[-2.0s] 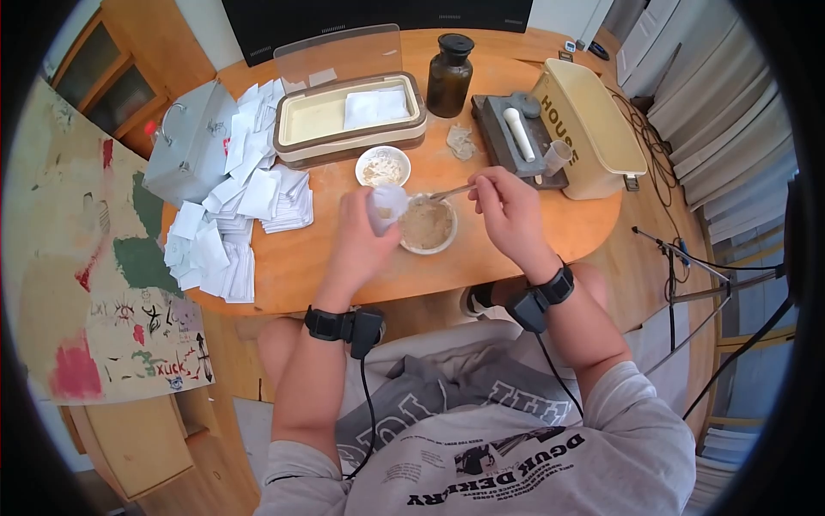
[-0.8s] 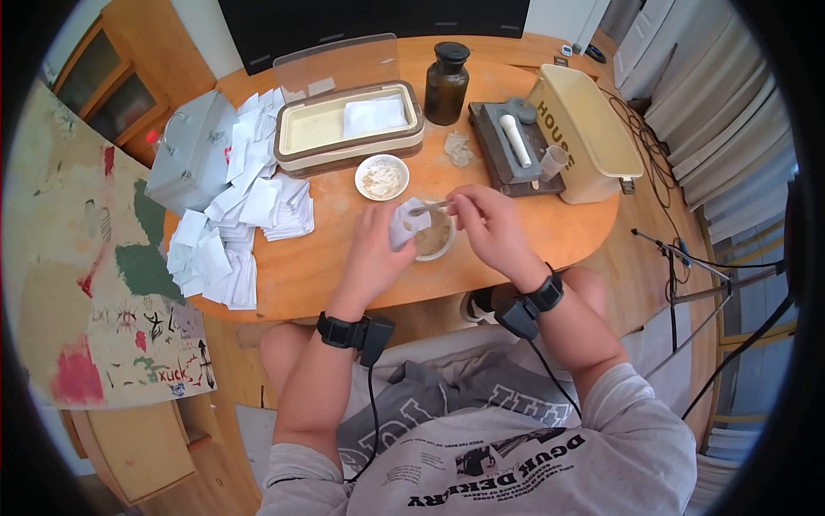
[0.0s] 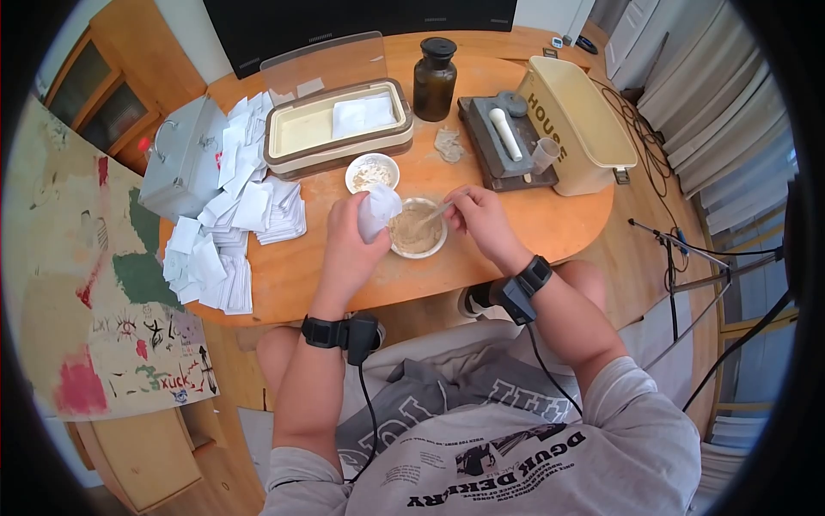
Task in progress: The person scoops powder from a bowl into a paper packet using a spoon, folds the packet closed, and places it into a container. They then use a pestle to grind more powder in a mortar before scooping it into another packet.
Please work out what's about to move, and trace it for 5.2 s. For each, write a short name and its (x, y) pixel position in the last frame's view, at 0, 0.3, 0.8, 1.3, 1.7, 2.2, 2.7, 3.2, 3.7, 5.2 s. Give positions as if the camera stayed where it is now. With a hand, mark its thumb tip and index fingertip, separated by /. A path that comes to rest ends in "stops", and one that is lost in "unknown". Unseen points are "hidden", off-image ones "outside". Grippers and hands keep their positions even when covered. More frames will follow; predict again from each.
metal spoon: (434, 215) (441, 191) (438, 204) (431, 217) (432, 190) (436, 220) (443, 219) (450, 217) (459, 216) (435, 225)
white paper packet: (379, 210) (386, 216) (359, 204) (370, 209) (395, 216) (368, 213) (417, 218) (416, 219) (337, 154) (327, 123)
left hand: (382, 228)/(364, 194) (384, 236)/(369, 200) (380, 220)/(354, 192) (383, 225)/(361, 194) (397, 237)/(381, 200) (390, 223)/(363, 196) (422, 233)/(405, 209) (417, 234)/(401, 203) (361, 167)/(330, 140) (261, 216)/(236, 186)
right hand: (454, 194)/(445, 204) (471, 171)/(462, 180) (464, 192)/(460, 191) (452, 198)/(443, 206) (463, 175)/(454, 181) (452, 207)/(451, 207) (421, 226)/(422, 201) (435, 226)/(426, 209) (471, 199)/(468, 171) (441, 222)/(441, 217)

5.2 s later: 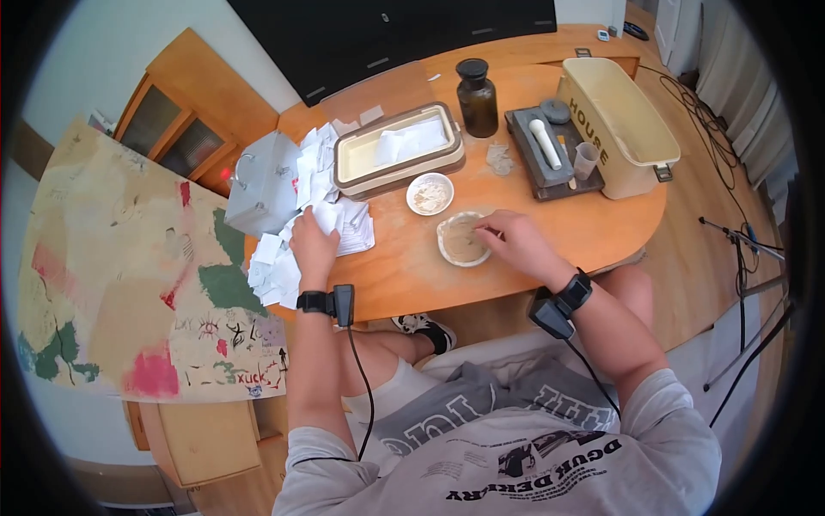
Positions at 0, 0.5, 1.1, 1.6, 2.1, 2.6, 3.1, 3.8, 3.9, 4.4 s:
metal spoon: (474, 236) (477, 217) (473, 228) (483, 234) (482, 223) (459, 220) (476, 230) (456, 216) (465, 215) (467, 232)
white paper packet: (326, 219) (394, 212) (413, 221) (417, 230) (427, 235) (439, 235) (423, 224) (441, 235) (438, 233) (414, 223)
left hand: (333, 232)/(310, 207) (402, 234)/(381, 201) (424, 243)/(399, 208) (418, 251)/(404, 213) (422, 257)/(415, 218) (436, 257)/(427, 216) (433, 248)/(413, 210) (442, 255)/(430, 218) (441, 254)/(425, 217) (427, 241)/(400, 212)
right hand: (481, 233)/(482, 229) (490, 220)/(489, 216) (488, 221)/(488, 219) (495, 217)/(493, 226) (506, 203)/(499, 212) (484, 213)/(481, 213) (489, 216)/(486, 224) (489, 203)/(484, 204) (489, 212)/(488, 210) (477, 235)/(479, 231)

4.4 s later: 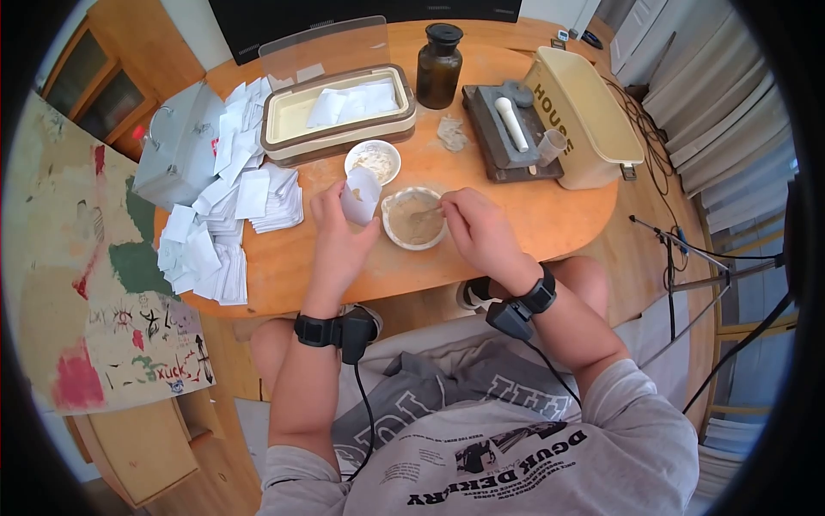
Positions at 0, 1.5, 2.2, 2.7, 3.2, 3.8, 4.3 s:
metal spoon: (431, 212) (443, 200) (428, 191) (427, 233) (436, 201) (447, 193) (446, 186)
white paper packet: (360, 196) (383, 211) (362, 201) (361, 200) (371, 205) (383, 212) (384, 209)
left hand: (373, 219)/(343, 182) (378, 235)/(370, 191) (369, 227)/(351, 186) (365, 226)/(344, 185) (375, 230)/(353, 188) (384, 235)/(370, 193) (388, 234)/(371, 193)
right hand: (440, 216)/(441, 211) (466, 180)/(457, 189) (450, 195)/(448, 190) (441, 227)/(438, 224) (455, 193)/(450, 198) (476, 174)/(466, 183) (471, 187)/(465, 183)

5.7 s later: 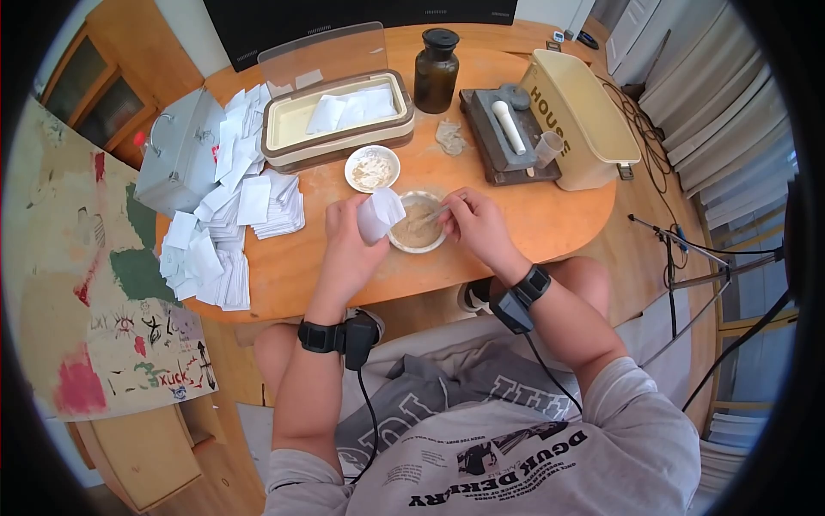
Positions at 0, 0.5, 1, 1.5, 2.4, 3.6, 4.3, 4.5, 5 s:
metal spoon: (431, 217) (442, 186) (426, 206) (431, 213) (443, 203) (437, 221) (438, 195) (423, 224) (427, 217)
white paper packet: (379, 214) (389, 216) (361, 202) (365, 205) (387, 220) (376, 213) (391, 215) (357, 201) (364, 202)
left hand: (384, 235)/(364, 197) (389, 240)/(373, 200) (378, 225)/(350, 188) (380, 226)/(349, 190) (386, 242)/(371, 203) (383, 231)/(357, 198) (395, 239)/(375, 202) (379, 220)/(347, 191) (380, 222)/(346, 189)
right hand: (450, 199)/(442, 208) (467, 172)/(458, 179) (448, 205)/(444, 201) (448, 214)/(446, 211) (473, 178)/(463, 188) (455, 202)/(446, 209) (463, 191)/(457, 192) (447, 221)/(443, 218) (448, 206)/(441, 205)

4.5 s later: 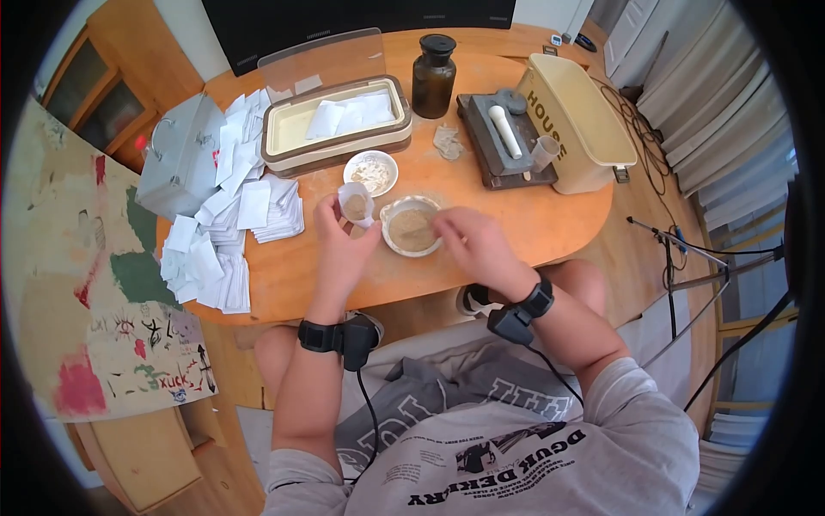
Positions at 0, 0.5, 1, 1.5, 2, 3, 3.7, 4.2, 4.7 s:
metal spoon: (420, 228) (424, 221) (432, 225) (442, 193) (430, 205) (431, 200) (429, 203) (428, 202) (430, 226)
white paper packet: (356, 205) (362, 206) (370, 211) (385, 220) (361, 209) (363, 213) (348, 207) (353, 214) (365, 215)
left hand: (377, 224)/(345, 196) (378, 227)/(345, 194) (380, 231)/(351, 200) (389, 240)/(366, 206) (385, 223)/(355, 198) (387, 226)/(357, 206) (371, 220)/(348, 195) (368, 229)/(342, 196) (384, 235)/(353, 200)
right hand: (444, 225)/(440, 222) (445, 210)/(438, 209) (446, 209)/(438, 217) (473, 175)/(462, 184) (460, 201)/(454, 198) (461, 193)/(451, 194) (449, 206)/(445, 202) (450, 202)/(448, 199) (448, 208)/(441, 217)

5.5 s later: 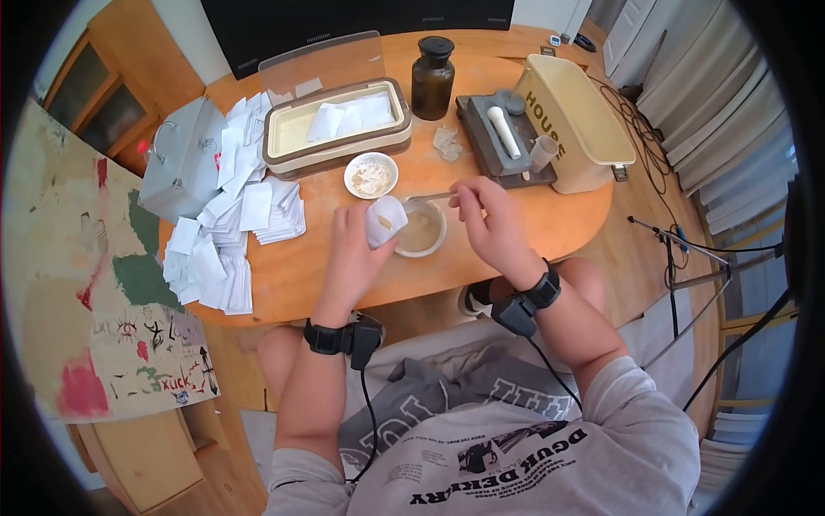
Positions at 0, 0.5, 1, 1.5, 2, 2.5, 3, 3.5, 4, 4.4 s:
metal spoon: (433, 196) (432, 210) (432, 224) (437, 187) (428, 212) (423, 231) (429, 226) (448, 189) (434, 198) (433, 211)
white paper packet: (384, 221) (361, 212) (372, 218) (385, 221) (348, 207) (360, 208) (372, 216) (386, 221) (354, 214) (350, 211)
left hand: (393, 242)/(373, 206) (381, 229)/(349, 200) (389, 238)/(358, 203) (398, 244)/(372, 205) (378, 218)/(344, 194) (383, 223)/(349, 197) (387, 233)/(357, 202) (396, 241)/(373, 206) (387, 222)/(347, 198) (386, 219)/(346, 198)
right hand: (456, 196)/(452, 191) (454, 207)/(450, 204) (450, 206)/(441, 216) (460, 180)/(450, 184) (443, 213)/(440, 208) (445, 227)/(441, 224) (445, 208)/(438, 218) (474, 174)/(464, 182) (464, 199)/(459, 194) (458, 204)/(453, 205)

